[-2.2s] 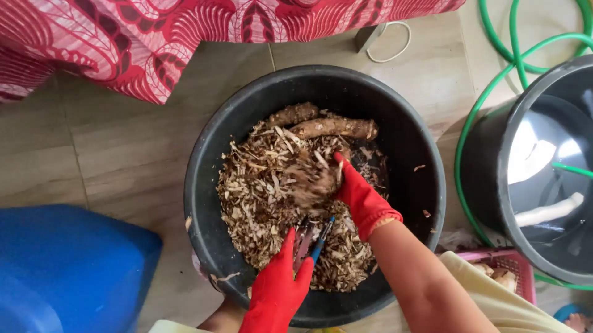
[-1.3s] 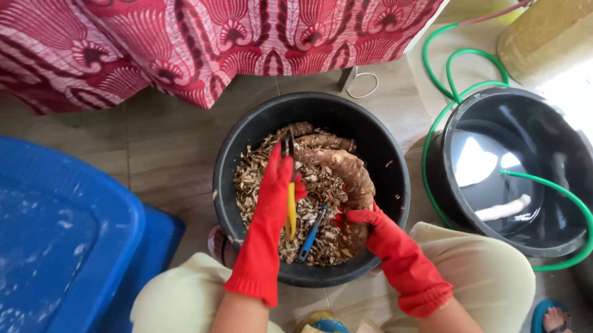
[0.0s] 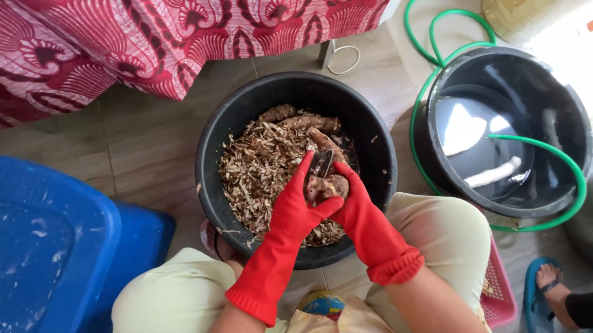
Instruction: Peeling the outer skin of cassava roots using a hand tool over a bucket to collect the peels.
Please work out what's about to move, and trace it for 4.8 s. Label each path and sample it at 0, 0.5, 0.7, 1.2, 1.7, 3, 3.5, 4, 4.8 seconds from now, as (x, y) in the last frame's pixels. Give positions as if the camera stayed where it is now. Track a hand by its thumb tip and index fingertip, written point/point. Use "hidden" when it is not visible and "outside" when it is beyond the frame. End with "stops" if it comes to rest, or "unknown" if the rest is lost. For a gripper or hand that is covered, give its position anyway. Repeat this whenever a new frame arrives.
curved cassava root: (332, 157) (342, 161) (344, 162) (351, 161) (347, 162) (337, 181) (334, 182) (332, 180) (331, 189)
yellow-handled metal peeler: (320, 171) (326, 172) (325, 177) (305, 228) (273, 198) (295, 206) stops
blue peeler: (306, 217) (306, 217) (306, 217) (306, 217) (306, 217) (281, 161) (285, 162) (288, 166) (288, 154)
left hand: (339, 200)/(307, 150) (343, 196)/(318, 160) (339, 195)/(318, 174) (318, 182)/(310, 187) (294, 211)/(285, 200) (277, 171)/(277, 179) (282, 172)/(279, 181) (290, 179)/(286, 186) (288, 163)/(287, 169)
right hand: (334, 154)/(314, 158) (343, 163)/(330, 169) (342, 166)/(329, 170) (352, 169)/(338, 176) (356, 145)/(336, 162) (329, 193)/(338, 184) (336, 190)/(330, 197) (341, 179)/(331, 196) (344, 189)/(332, 204)

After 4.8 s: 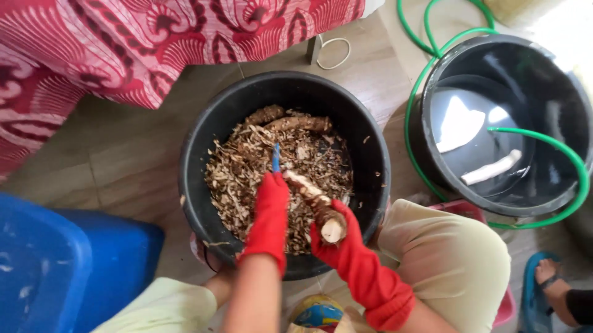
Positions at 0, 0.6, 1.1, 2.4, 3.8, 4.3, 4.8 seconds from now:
curved cassava root: (319, 201) (325, 191) (322, 189) (319, 191) (321, 199) stops
blue peeler: (276, 161) (313, 194) (298, 178) (266, 163) (313, 180) (311, 185) (281, 174)
left hand: (275, 172)/(275, 177) (304, 206)/(300, 210) (302, 198)/(296, 201) (263, 176)/(260, 182) (307, 189)/(299, 198) (306, 198)/(303, 204) (280, 190)/(282, 193)
right hand: (332, 200)/(320, 216) (341, 192)/(333, 204) (338, 188)/(330, 202) (310, 210)/(323, 189) (304, 217)/(315, 195) (308, 224)/(315, 198) (304, 225)/(313, 201)

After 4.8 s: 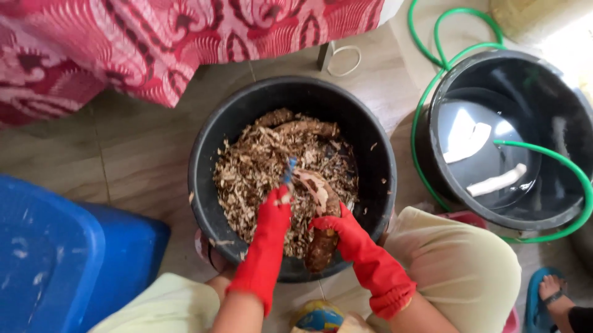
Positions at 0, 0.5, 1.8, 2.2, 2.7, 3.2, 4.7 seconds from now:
curved cassava root: (327, 202) (324, 202) (313, 200) (309, 202) (306, 203) (301, 215) (293, 192)
blue peeler: (289, 173) (303, 177) (305, 185) (298, 180) (286, 181) (277, 184) (281, 212)
left hand: (288, 189)/(289, 192) (296, 194)/(295, 196) (290, 194)/(283, 194) (284, 190)/(281, 190) (277, 194)/(278, 199) (267, 192)/(261, 200) (289, 222)/(284, 225)
right hand: (310, 224)/(319, 201) (310, 223)/(318, 198) (316, 229)/(321, 193) (316, 230)/(315, 193) (315, 229)/(311, 193) (314, 235)/(302, 203) (315, 201)/(325, 203)

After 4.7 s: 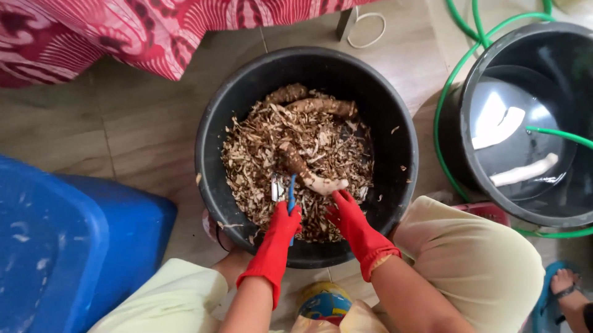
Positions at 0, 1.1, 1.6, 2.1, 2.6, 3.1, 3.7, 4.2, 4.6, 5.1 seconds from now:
curved cassava root: (307, 177) (312, 171) (310, 167) (296, 164) (295, 167) (299, 160) (313, 161) (312, 164) (314, 171) (310, 155)
blue peeler: (292, 196) (314, 179) (303, 178) (274, 161) (277, 155) (268, 170) (281, 159) (289, 169) (285, 169) (310, 161)
left hand: (301, 207)/(295, 209) (304, 186)/(303, 189) (279, 173)/(275, 177) (273, 168)/(268, 174) (281, 166)/(277, 174) (269, 177)/(262, 180) (303, 176)/(299, 182) (298, 177)/(294, 182) (286, 179)/(285, 185) (309, 173)/(302, 172)
right hand: (331, 188)/(340, 190) (331, 164)/(333, 172) (324, 160)/(329, 167) (316, 175)/(321, 173) (307, 191)/(311, 185) (319, 171)/(307, 178) (322, 179)/(332, 174) (323, 180)/(334, 175) (323, 191)/(338, 188) (314, 176)/(331, 160)

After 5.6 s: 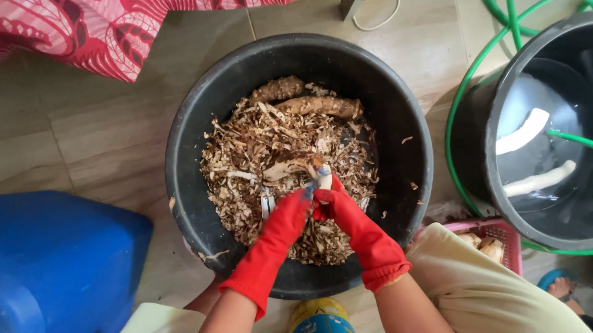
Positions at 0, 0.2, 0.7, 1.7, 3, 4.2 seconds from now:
curved cassava root: (300, 166) (301, 164) (304, 174) (304, 180) (301, 190) (297, 188)
blue peeler: (312, 186) (280, 171) (297, 171) (262, 174) (286, 180) (308, 198)
left hand: (295, 195)/(291, 193) (289, 188)/(287, 188) (298, 192)/(290, 184) (279, 190)/(278, 190) (281, 197)/(275, 195) (302, 217)/(290, 213)
right hand: (313, 193)/(317, 172) (316, 190)/(317, 179) (301, 210)/(303, 190) (303, 211)/(303, 204) (296, 208)/(303, 185) (303, 216)/(308, 204)

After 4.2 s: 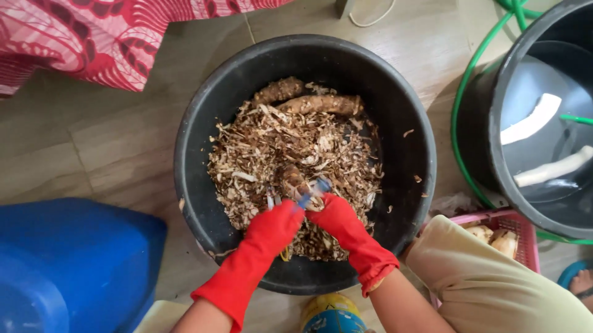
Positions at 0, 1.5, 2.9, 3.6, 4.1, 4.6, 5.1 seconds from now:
curved cassava root: (298, 185) (316, 192) (330, 183) (324, 184) (318, 186) (319, 187) (312, 186)
blue peeler: (310, 195) (292, 179) (319, 179) (298, 172) (278, 179) (289, 172) (318, 192)
left hand: (304, 213)/(294, 210) (290, 192)/(290, 197) (318, 195)/(309, 193) (299, 183)/(295, 190) (281, 185)/(277, 190) (290, 181)/(285, 187) (311, 206)/(299, 212)
right hand: (305, 212)/(310, 201) (319, 220)/(335, 206) (324, 201)/(327, 206) (319, 210)/(328, 204) (326, 208)/(329, 184) (336, 205)/(335, 192) (339, 202)/(341, 193)

